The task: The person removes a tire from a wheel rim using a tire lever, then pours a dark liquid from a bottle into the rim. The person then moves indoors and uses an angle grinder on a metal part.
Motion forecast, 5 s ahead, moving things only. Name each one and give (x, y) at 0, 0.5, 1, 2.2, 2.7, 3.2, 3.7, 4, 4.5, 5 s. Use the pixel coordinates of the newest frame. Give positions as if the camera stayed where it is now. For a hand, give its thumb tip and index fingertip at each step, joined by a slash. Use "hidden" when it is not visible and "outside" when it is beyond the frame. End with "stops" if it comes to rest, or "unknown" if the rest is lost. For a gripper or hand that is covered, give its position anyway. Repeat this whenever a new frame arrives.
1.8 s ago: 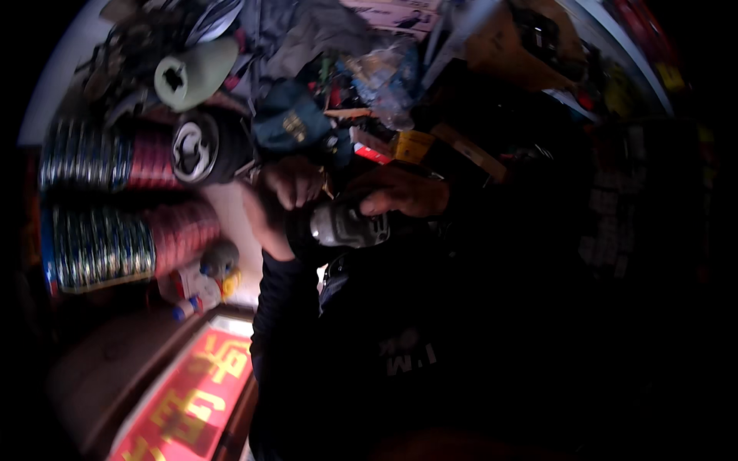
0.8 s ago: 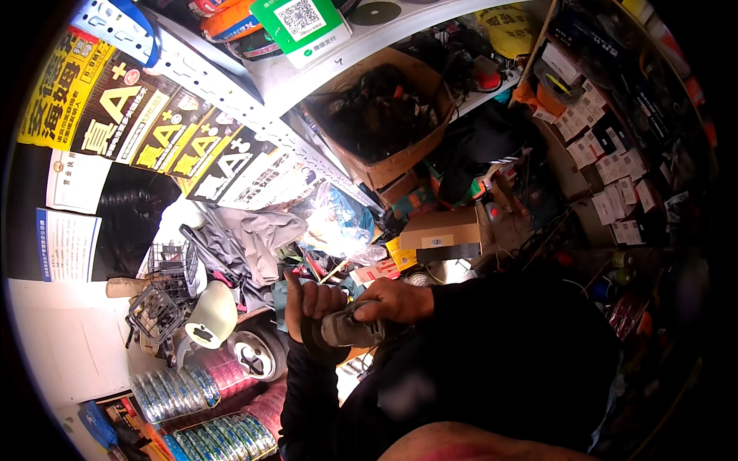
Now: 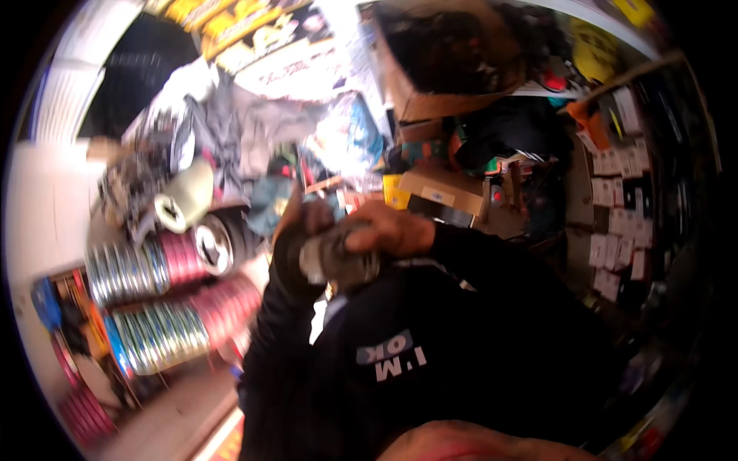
green cordless angle grinder: (344, 256) (381, 222) (377, 211) (426, 150) (436, 144) (455, 143) (498, 146) (510, 169) (523, 191) (473, 204)
black grinding disc: (288, 260) (335, 214) (326, 200) (405, 92) (410, 85) (440, 71) outside outside hidden hidden
left hand: (291, 195)/(310, 221) (319, 196)/(320, 188) (315, 160)/(311, 125) (387, 72)/(402, 86) (388, 75)/(411, 81) (452, 73)/(442, 80) outside outside outside (464, 167)/(479, 153)
right hand: (348, 246)/(352, 246) (399, 188)/(362, 215) (395, 176)/(357, 201) (466, 107)/(404, 110) (467, 109)/(419, 106) (486, 113)/(441, 102) (551, 134)/(508, 104) (552, 164)/(514, 137) (564, 191)/(531, 156) (507, 169)/(462, 173)

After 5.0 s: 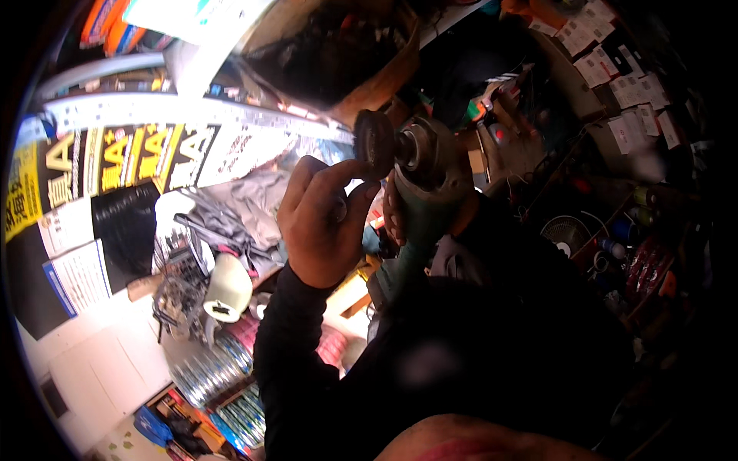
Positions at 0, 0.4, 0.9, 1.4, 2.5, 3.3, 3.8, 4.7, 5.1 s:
green cordless angle grinder: (424, 202) (406, 259) (373, 267) (380, 261) (403, 270) (413, 273) (419, 276) (409, 286) (409, 294)
red wire cup brush: (374, 143) (368, 226) (326, 230) (336, 205) (364, 230) (372, 232) (378, 235) (346, 277) (342, 288)
small metal flange nut: (338, 211) hidden hidden hidden (345, 268) hidden hidden hidden hidden
left hand: (365, 187)/(362, 168) (371, 259)/(368, 248) (333, 257)/(327, 246) (293, 238)/(299, 209) (355, 247)/(360, 233) (375, 261)/(380, 246) (397, 269)/(381, 250) (370, 300)/(342, 287) (367, 309)/(338, 297)
right hand: (446, 137)/(389, 179) (405, 208)/(366, 201) (378, 261)/(367, 209) (389, 224)/(349, 233) (417, 244)/(372, 242) (430, 247)/(385, 245) (432, 253)/(391, 225) (408, 308)/(401, 232) (407, 315)/(402, 240)

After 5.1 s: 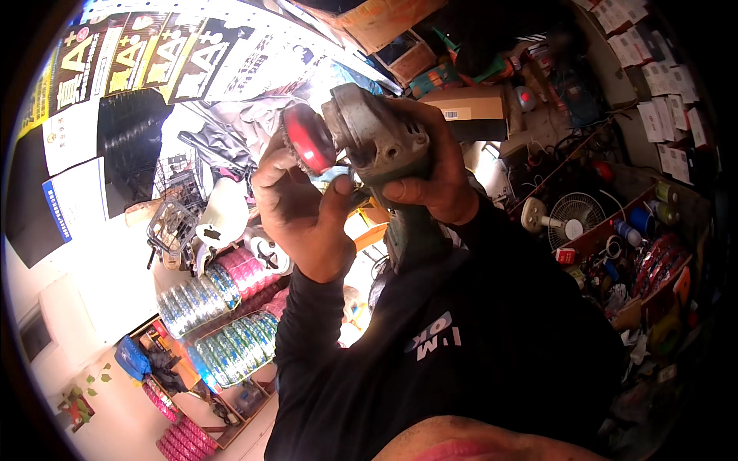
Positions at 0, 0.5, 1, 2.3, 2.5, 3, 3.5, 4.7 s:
green cordless angle grinder: (392, 167) (384, 168) (382, 178) (344, 186) (341, 195) (331, 191) (335, 171) (340, 201)
red wire cup brush: (307, 138) (294, 157) (291, 152) (248, 187) (249, 183) (237, 200) (247, 169) (259, 148)
left hand: (335, 174)/(300, 150) (275, 205)/(276, 167) (319, 192)/(289, 181) (278, 217)/(226, 185) (292, 197)/(236, 199) (218, 239)/(214, 196) (269, 214)/(224, 174) (234, 214)/(200, 204)
right hand: (386, 195)/(391, 101) (378, 213)/(385, 120) (379, 204)/(379, 105) (347, 235)/(340, 129) (343, 234)/(331, 124) (337, 237)/(325, 140) (343, 217)/(332, 108) (337, 172)/(300, 146)

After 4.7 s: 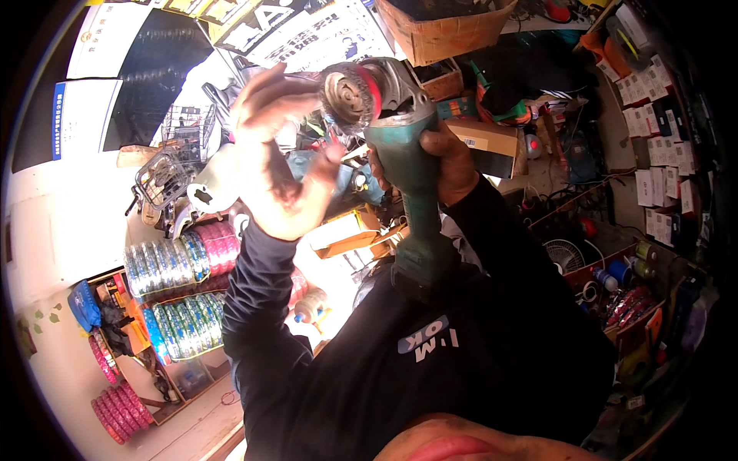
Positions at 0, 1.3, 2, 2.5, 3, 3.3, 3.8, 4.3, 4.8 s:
green cordless angle grinder: (411, 167) (370, 140) (364, 144) (376, 160) (369, 150) (388, 144) (402, 146) (408, 167) (431, 151)
red wire cup brush: (351, 95) (294, 136) (287, 144) (290, 144) (290, 153) (308, 133) (325, 114) (338, 134) (357, 121)
left hand: (334, 132)/(315, 103) (288, 145)/(282, 119) (278, 157)/(278, 129) (288, 159)/(273, 144) (288, 170)/(276, 138) (320, 148)/(297, 121) (230, 130)/(268, 93) (374, 155)/(336, 97) (346, 142)/(338, 118)
right hand: (431, 136)/(378, 111) (370, 189)/(374, 102) (368, 198)/(366, 107) (377, 184)/(360, 100) (377, 207)/(369, 111) (387, 188)/(386, 96) (389, 177)/(411, 95) (405, 185)/(405, 107) (421, 184)/(430, 103)

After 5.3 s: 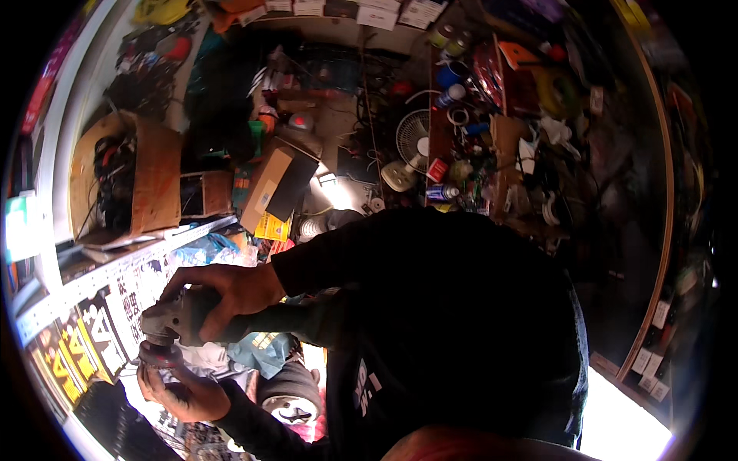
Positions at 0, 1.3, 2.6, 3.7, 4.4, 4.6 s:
green cordless angle grinder: (219, 316) (208, 317) (351, 262) (269, 221) (466, 393) (483, 391)
red wire cup brush: (160, 353) (161, 317) hidden hidden (482, 390) (500, 383)
dark sunglasses: hidden hidden (590, 185) (240, 382) (478, 376) (489, 376)
left hand: (165, 360)/(148, 358) (155, 335)/(164, 320) (593, 183)/(595, 167) (244, 393)/(220, 395) (470, 381)/(464, 387) (484, 380)/(479, 385)
right hand: (212, 342)/(168, 300) (242, 343)/(198, 289) (324, 250)/(318, 225) (292, 256)/(296, 244) (458, 399)/(452, 402) (474, 398)/(470, 400)

